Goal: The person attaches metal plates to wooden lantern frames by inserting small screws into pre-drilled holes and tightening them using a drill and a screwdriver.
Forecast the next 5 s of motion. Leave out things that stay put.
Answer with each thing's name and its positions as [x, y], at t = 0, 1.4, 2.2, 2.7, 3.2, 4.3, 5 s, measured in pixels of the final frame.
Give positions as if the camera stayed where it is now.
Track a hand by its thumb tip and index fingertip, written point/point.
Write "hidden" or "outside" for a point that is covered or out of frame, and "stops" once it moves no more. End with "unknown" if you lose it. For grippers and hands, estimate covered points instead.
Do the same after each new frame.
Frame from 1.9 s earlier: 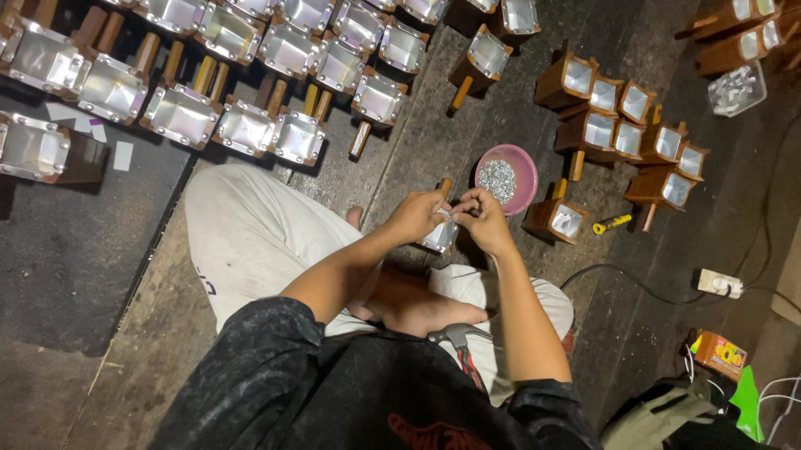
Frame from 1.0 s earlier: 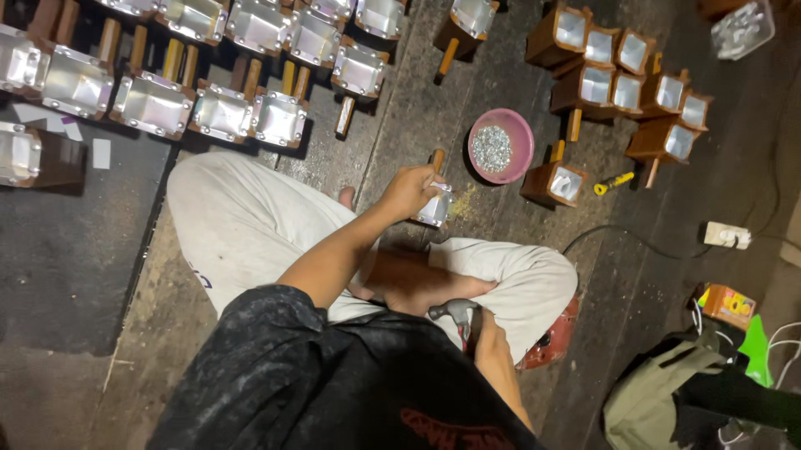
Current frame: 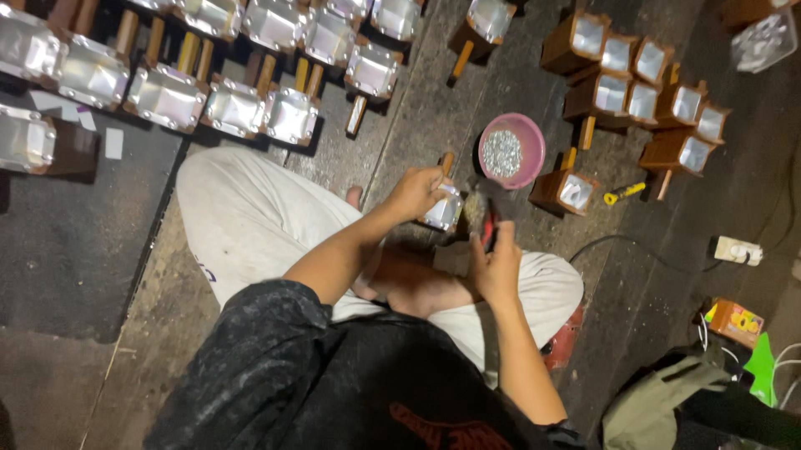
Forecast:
claw hammer with red and black handle: [488, 225] [473, 216] [468, 334] stops
right hand: [475, 239]/[490, 225] [467, 235]/[471, 228] [469, 355]/[471, 335] [496, 169]/[498, 160] [503, 161]/[504, 159] [448, 189]/[457, 170] [485, 265]/[498, 279]

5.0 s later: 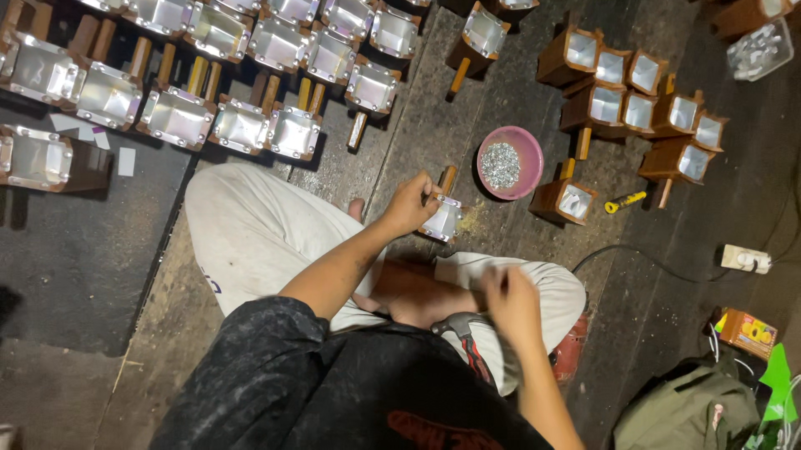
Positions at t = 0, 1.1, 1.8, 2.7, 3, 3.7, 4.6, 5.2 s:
claw hammer with red and black handle: [468, 342] [468, 233] [463, 227] [495, 328] [466, 341] stops
left hand: [439, 205]/[427, 194] [438, 206]/[427, 196] [437, 206]/[425, 197] [434, 197]/[440, 192] [433, 203]/[456, 174] [429, 210]/[434, 178] [432, 201]/[433, 180] [434, 197]/[436, 185]
right hand: [483, 276]/[496, 290] [454, 239]/[465, 239] [452, 242]/[459, 225] [482, 342]/[494, 304] [472, 359]/[481, 335] [561, 199]/[571, 199] [454, 193]/[454, 182] [443, 200]/[448, 190]

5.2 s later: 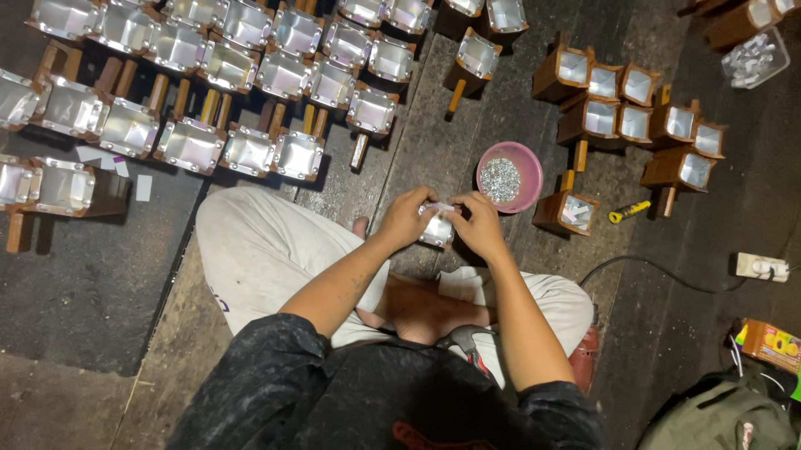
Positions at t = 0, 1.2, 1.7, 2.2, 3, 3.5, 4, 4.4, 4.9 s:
dark red electric drill: [584, 356] [584, 356] [584, 356] [577, 367] [688, 360] [710, 384] [560, 238] [500, 209] [491, 205]
right hand: [444, 214]/[448, 204] [447, 214]/[448, 208] [591, 338]/[606, 337] [571, 379]/[566, 378] [680, 396]/[730, 388] [710, 427]/[787, 434] [604, 300]/[650, 253] [555, 267]/[582, 213] [548, 258]/[569, 209]

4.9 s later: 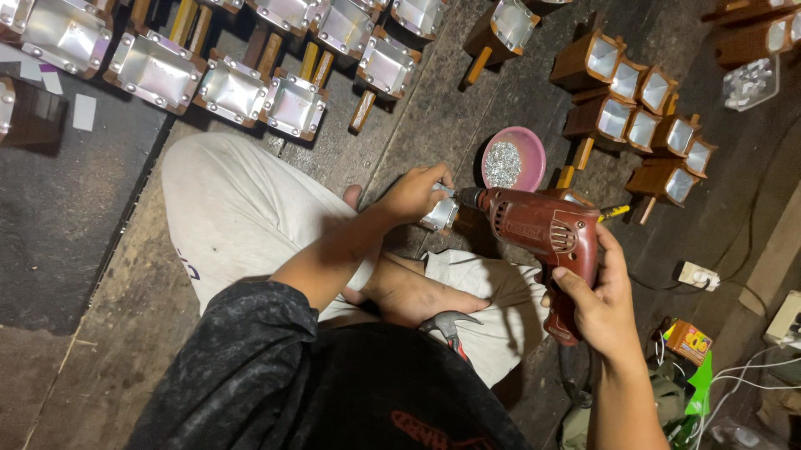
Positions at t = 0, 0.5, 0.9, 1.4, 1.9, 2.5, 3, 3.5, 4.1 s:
dark red electric drill: [542, 229] [541, 226] [543, 226] [540, 226] [547, 221] [539, 221] [539, 225] [576, 254] [536, 231]
right hand: [560, 272]/[588, 224] [560, 271]/[587, 223] [564, 271]/[590, 224] [563, 268]/[589, 222] [561, 255]/[586, 206] [553, 258]/[579, 206] [544, 262]/[573, 210] [576, 275]/[613, 223] [564, 261]/[590, 212]

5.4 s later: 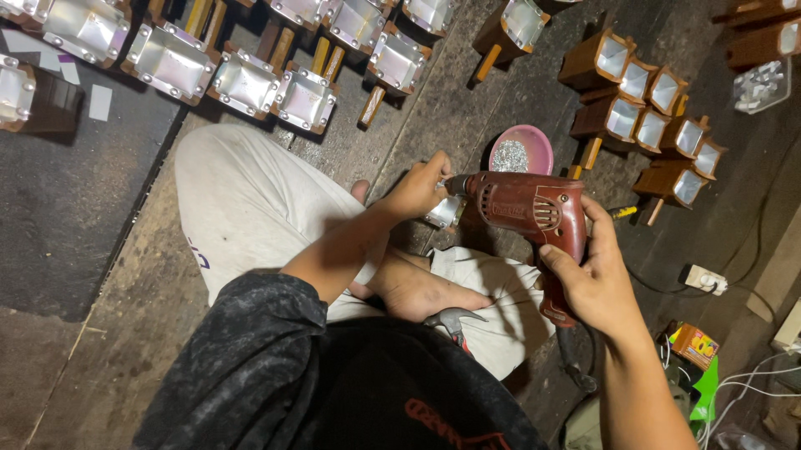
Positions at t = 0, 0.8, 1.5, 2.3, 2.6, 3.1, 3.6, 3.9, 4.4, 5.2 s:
dark red electric drill: [527, 209] [521, 200] [521, 202] [619, 355] [550, 358] stops
right hand: [549, 249]/[577, 199] [538, 246]/[564, 192] [531, 244]/[560, 190] [611, 394]/[600, 363] [543, 379]/[534, 357] [567, 352]/[586, 359] [508, 179]/[504, 166] [509, 176]/[509, 165] [477, 191]/[480, 185] [472, 197]/[477, 185]

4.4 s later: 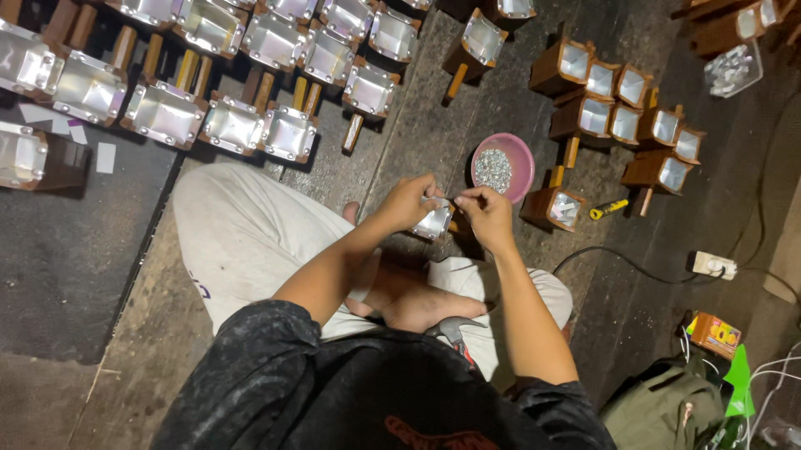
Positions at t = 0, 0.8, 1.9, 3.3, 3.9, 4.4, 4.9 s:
claw hammer with red and black handle: [458, 342] [458, 342] [458, 342] [463, 339] [492, 291] [466, 232] [464, 231]
right hand: [460, 199]/[463, 193] [456, 206]/[460, 194] [443, 203]/[457, 182] [457, 319]/[482, 322] [476, 302]/[494, 288] [459, 247]/[471, 222] [457, 243]/[469, 220]

